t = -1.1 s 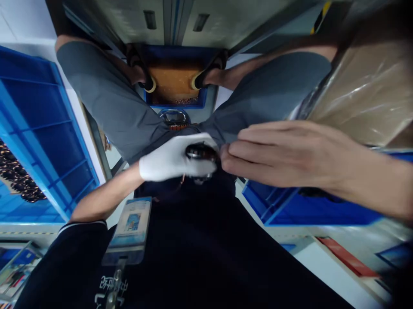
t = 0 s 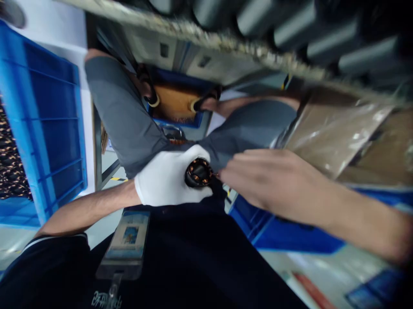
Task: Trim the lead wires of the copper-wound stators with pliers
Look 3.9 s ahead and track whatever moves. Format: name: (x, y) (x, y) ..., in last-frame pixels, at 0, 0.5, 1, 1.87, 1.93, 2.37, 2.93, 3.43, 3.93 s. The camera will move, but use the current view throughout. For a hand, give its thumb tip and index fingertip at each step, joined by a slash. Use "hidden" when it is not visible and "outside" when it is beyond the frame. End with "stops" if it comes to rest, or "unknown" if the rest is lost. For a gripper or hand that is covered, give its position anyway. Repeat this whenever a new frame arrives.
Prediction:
copper-wound stator: (198, 174) (29, 108) outside outside stops
copper-wound stator: hidden hidden hidden (175, 136) (172, 133) (202, 146) (209, 138) (202, 133) (191, 137)
left hand: (211, 188)/(210, 171) (43, 113)/(43, 87) unknown

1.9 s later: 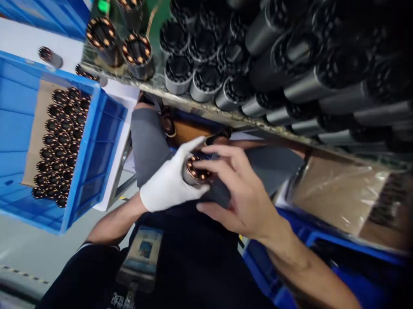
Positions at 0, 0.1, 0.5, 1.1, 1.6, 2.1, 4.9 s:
copper-wound stator: (197, 169) (195, 166) (219, 181) (224, 175) (218, 170) (208, 171) (217, 208)
left hand: (215, 188)/(208, 140) (215, 189)/(210, 141) (243, 215)/(229, 180) (238, 205)/(233, 166) (233, 166)/(225, 167) (226, 183)/(226, 167) (222, 213)/(222, 204)
right hand: (195, 195)/(196, 167) (204, 193)/(200, 160) (255, 203)/(249, 213) (244, 188)/(244, 207) (249, 212)/(258, 229) (241, 210)/(249, 224) (248, 207)/(255, 228)

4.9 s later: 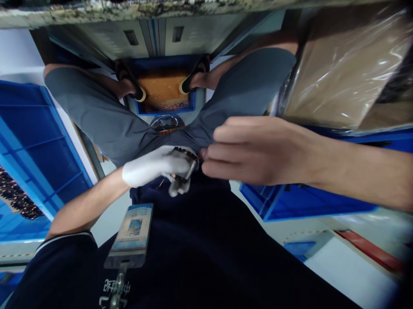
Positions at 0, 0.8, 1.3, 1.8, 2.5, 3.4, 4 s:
copper-wound stator: (184, 163) (128, 153) (81, 167) hidden (85, 116) (90, 137) (110, 140)
pliers with light blue handles: hidden hidden hidden (232, 115) (168, 126) (168, 132) (177, 145)
left hand: (191, 166)/(189, 157) (179, 163)/(175, 152) (151, 154)/(150, 141) (144, 122)/(105, 94) (153, 121)/(120, 98) (166, 169)/(169, 145) (171, 151)/(159, 138)

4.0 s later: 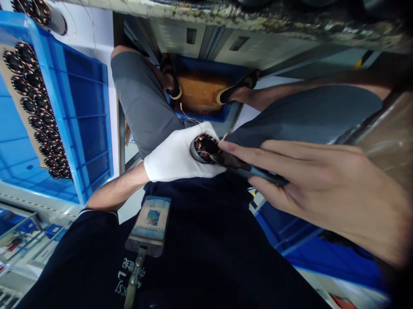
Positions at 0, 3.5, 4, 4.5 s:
copper-wound stator: hidden (179, 135) (178, 128) (219, 132)
copper-wound stator: (206, 149) outside outside hidden
pliers with light blue handles: (248, 168) (238, 149) (226, 135) (269, 109)
left hand: (225, 168)/(215, 151) (213, 150)/(200, 84) (202, 141)/(195, 102) unknown
right hand: (255, 169)/(225, 141) (221, 160)/(205, 127) (208, 141)/(198, 129) (211, 164)/(222, 123)

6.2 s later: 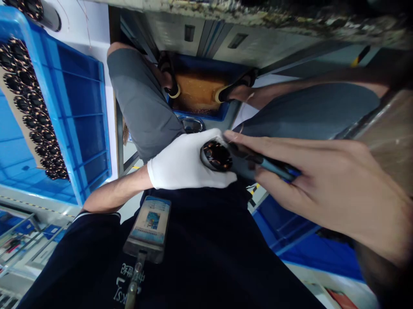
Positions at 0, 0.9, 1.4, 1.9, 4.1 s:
copper-wound stator: (216, 156) outside outside hidden hidden
copper-wound stator: outside outside outside outside (213, 154)
pliers with light blue handles: (258, 162) hidden hidden (226, 154) (270, 142)
left hand: (234, 173)/(227, 157) outside outside outside (230, 185)/(234, 168)

